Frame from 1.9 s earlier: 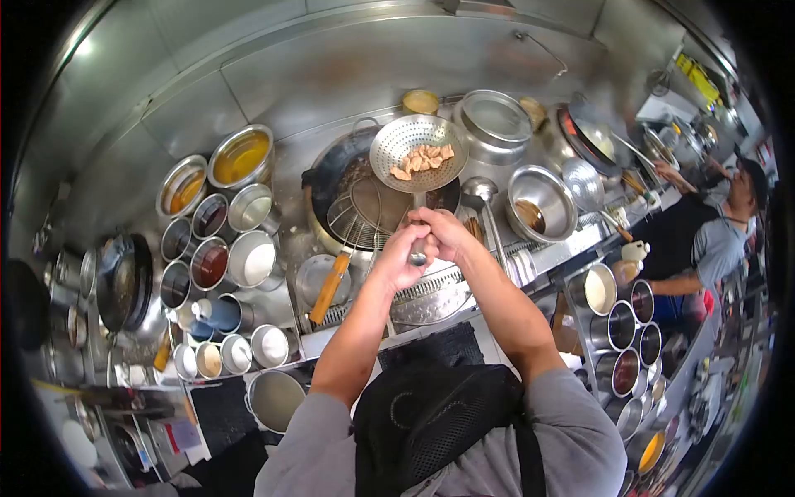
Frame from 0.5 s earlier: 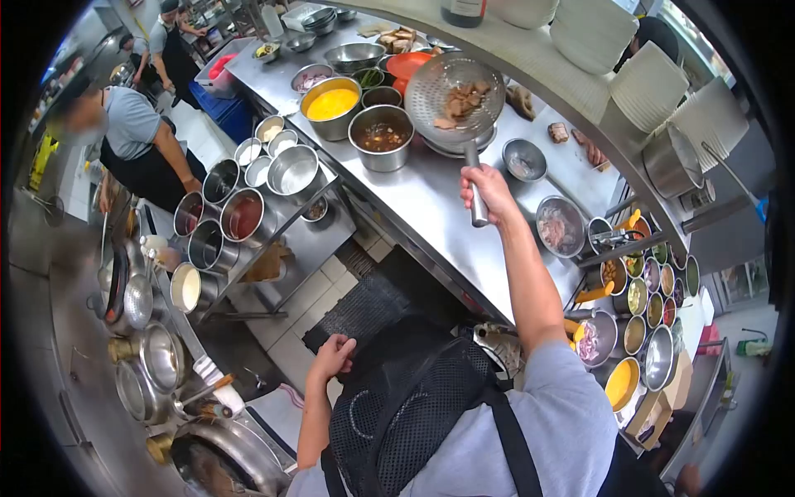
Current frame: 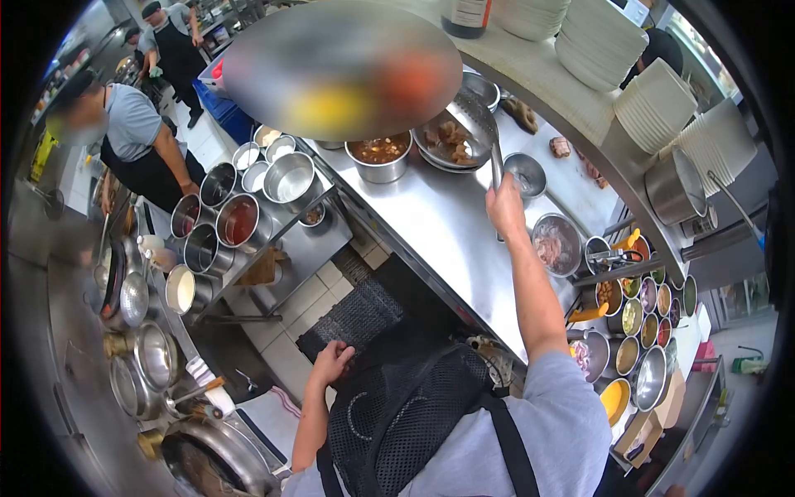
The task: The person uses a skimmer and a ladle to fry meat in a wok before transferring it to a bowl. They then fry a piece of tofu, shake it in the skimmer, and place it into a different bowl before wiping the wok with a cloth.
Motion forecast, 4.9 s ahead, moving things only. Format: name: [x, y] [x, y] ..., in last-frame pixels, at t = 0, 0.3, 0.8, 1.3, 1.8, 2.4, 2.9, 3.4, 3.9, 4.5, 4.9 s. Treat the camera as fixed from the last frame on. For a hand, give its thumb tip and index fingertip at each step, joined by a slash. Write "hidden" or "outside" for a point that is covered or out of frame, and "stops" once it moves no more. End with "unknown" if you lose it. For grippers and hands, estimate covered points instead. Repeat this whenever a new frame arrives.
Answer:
perforated steel skimmer: [472, 121] [479, 172] [270, 202] [159, 380] outside outside outside stops
fried meat pieces: [450, 139] [436, 149] [406, 173] hidden hidden hidden hidden hidden hidden hidden hidden
left hand: [353, 346]/[344, 344] [358, 333]/[353, 325] [326, 329]/[331, 320] [233, 432]/[235, 430] outside outside outside [237, 472]/[234, 471] [244, 461]/[232, 455] outside [383, 428]/[390, 432]
right hand: [493, 186]/[505, 178] [474, 206]/[489, 192] [295, 301]/[298, 297] [262, 380]/[259, 373] [249, 356]/[257, 351] [238, 368]/[245, 363] [227, 372]/[234, 366] [237, 414]/[238, 411] [219, 385]/[233, 390] [323, 484]/[346, 494] [278, 384]/[274, 380]

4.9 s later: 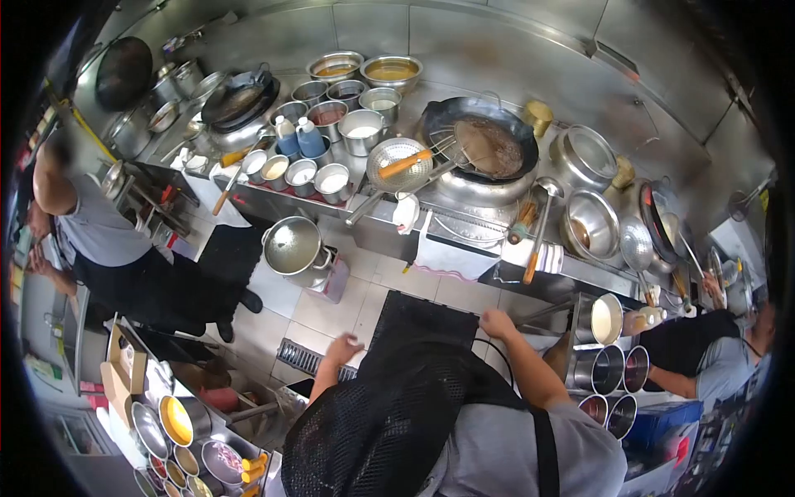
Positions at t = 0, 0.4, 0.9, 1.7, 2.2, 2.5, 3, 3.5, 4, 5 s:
wire spider with wooden handle: [452, 144] [452, 144] [452, 144] [452, 144] [452, 144] [461, 146] [467, 136] [469, 118] [459, 130] [471, 142]
fine mesh strainer with metal handle: [475, 145] [475, 145] [475, 145] [476, 145] [480, 150] [514, 136] [519, 146] [508, 133] [515, 124] [472, 138]
left hand: [362, 344]/[354, 337] [368, 392]/[362, 391] [404, 318]/[397, 316] [409, 192]/[402, 189] [445, 184]/[438, 161] [404, 170]/[413, 148] [423, 167]/[425, 149] [461, 163]/[461, 163] [452, 161]/[453, 167] [393, 137]/[388, 138]
right hand: [478, 322]/[482, 319] [503, 371]/[505, 376] [485, 303]/[483, 307] [437, 197]/[441, 200] [494, 187]/[499, 182] [526, 192]/[526, 180] [523, 193]/[519, 189] [508, 189]/[504, 184] [516, 187]/[512, 179] [409, 223]/[410, 226]

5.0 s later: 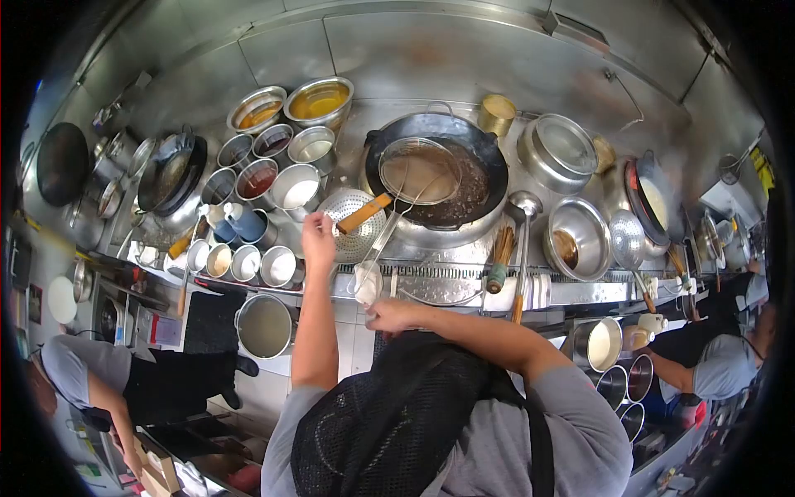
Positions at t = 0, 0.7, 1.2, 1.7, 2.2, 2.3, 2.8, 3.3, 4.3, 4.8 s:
left hand: [328, 214]/[323, 213] [507, 344]/[499, 341] [526, 374]/[510, 372] [478, 391]/[468, 382] [401, 428]/[397, 414] [390, 432]/[386, 419] outside outside [400, 408]/[393, 398] [407, 386]/[399, 382]

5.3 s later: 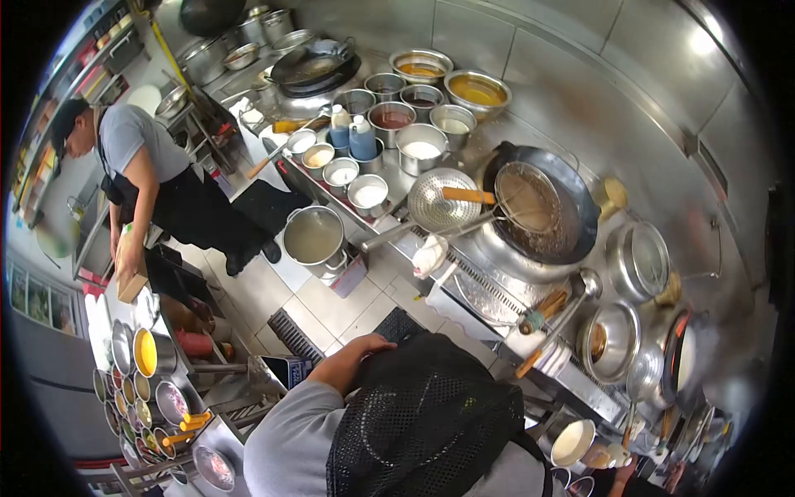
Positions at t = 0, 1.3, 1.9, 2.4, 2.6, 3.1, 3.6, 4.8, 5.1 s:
left hand: [397, 342]/[390, 348] [379, 324]/[376, 323] [397, 323]/[392, 324] [407, 275]/[401, 276] [422, 247]/[422, 232] [436, 241]/[437, 236] [454, 239]/[458, 246] [488, 224]/[490, 222] [489, 231]/[492, 225]
right hand: [594, 440]/[598, 433] [464, 377]/[468, 374] [488, 385]/[491, 386] [480, 337]/[490, 329] [462, 303]/[471, 294] [447, 286]/[452, 275] [467, 297]/[473, 288] [484, 258]/[505, 256] [521, 274]/[539, 264]

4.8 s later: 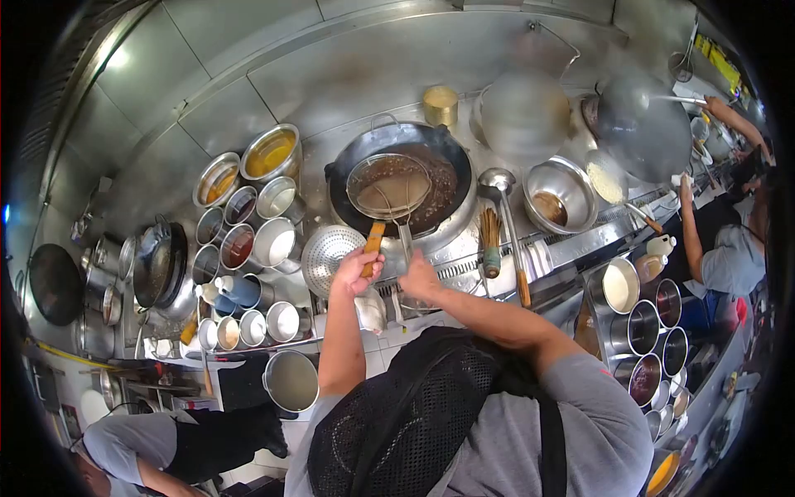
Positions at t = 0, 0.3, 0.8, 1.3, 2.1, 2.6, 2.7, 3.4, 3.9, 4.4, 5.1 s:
wire spider with wooden handle: [385, 188] [379, 187] [386, 181] [398, 174] [386, 171] [394, 166] [395, 165] [384, 180] [387, 181] [382, 176] [392, 175]
fine mesh strainer with metal handle: [390, 185] [393, 174] [408, 169] [433, 173] [441, 168] [447, 174] [446, 172] [441, 160] stops
golden fried tofu piece: hidden [395, 193] [396, 192] [400, 188] [418, 189] [423, 184] [421, 184] [414, 187] [414, 187] [413, 187] [420, 184]
left hand: [376, 250]/[376, 245] [383, 254]/[380, 246] [387, 254]/[382, 243] [388, 250]/[381, 237] [382, 257]/[369, 238] [388, 258]/[376, 237] [387, 257]/[374, 237] [384, 263]/[370, 244] [379, 267]/[367, 247] [386, 264]/[372, 244] [392, 269]/[379, 247]
right hand: [402, 275]/[414, 253] [439, 254]/[443, 230] [459, 253]/[457, 235] [465, 246]/[460, 237] [472, 241]/[466, 234] [471, 239]/[468, 228] [472, 239]/[470, 227] [467, 243]/[463, 232] [464, 242]/[459, 234] [465, 239]/[461, 230] [472, 253]/[469, 242]

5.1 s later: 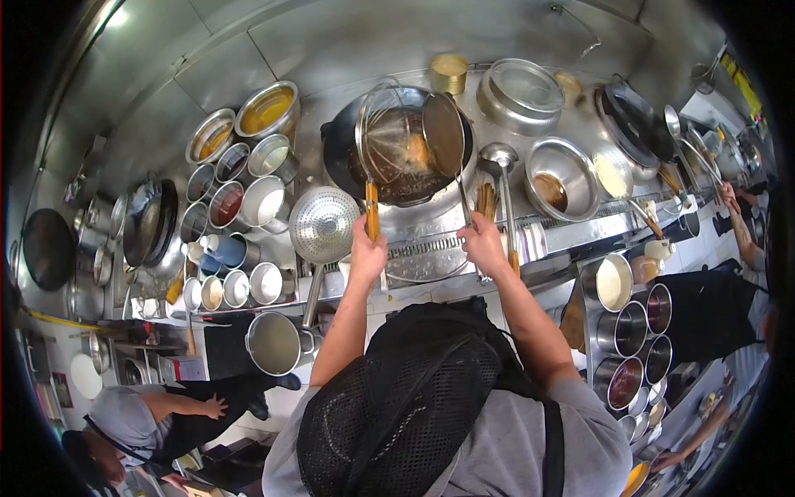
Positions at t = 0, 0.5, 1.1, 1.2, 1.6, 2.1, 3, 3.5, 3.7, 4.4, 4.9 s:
wire spider with wooden handle: [389, 139] [390, 144] [379, 142] [378, 141] [375, 141] [364, 140] [369, 140] [386, 163] [379, 166] [369, 174] [369, 174]
fine mesh strainer with metal handle: [443, 134] [450, 131] [445, 132] [442, 132] [437, 138] [441, 137] [435, 121] [420, 136] [405, 152] [396, 161] [396, 161]
left hand: [380, 236]/[368, 213] [380, 233]/[371, 213] [375, 233]/[364, 211] [376, 232]/[364, 211] [368, 230]/[356, 208] [376, 231]/[360, 211] [364, 234]/[353, 208] [359, 245]/[354, 221] [349, 242]/[334, 218] [337, 285]/[331, 281] [474, 289]/[480, 259]
right hand: [465, 228]/[463, 217] [468, 221]/[466, 209] [469, 218]/[467, 207] [468, 219]/[464, 208] [465, 220]/[458, 211] [464, 218]/[457, 208] [466, 215]/[464, 197] [453, 224]/[456, 202] [413, 234]/[423, 210] [390, 275]/[393, 258] [450, 239]/[419, 242]

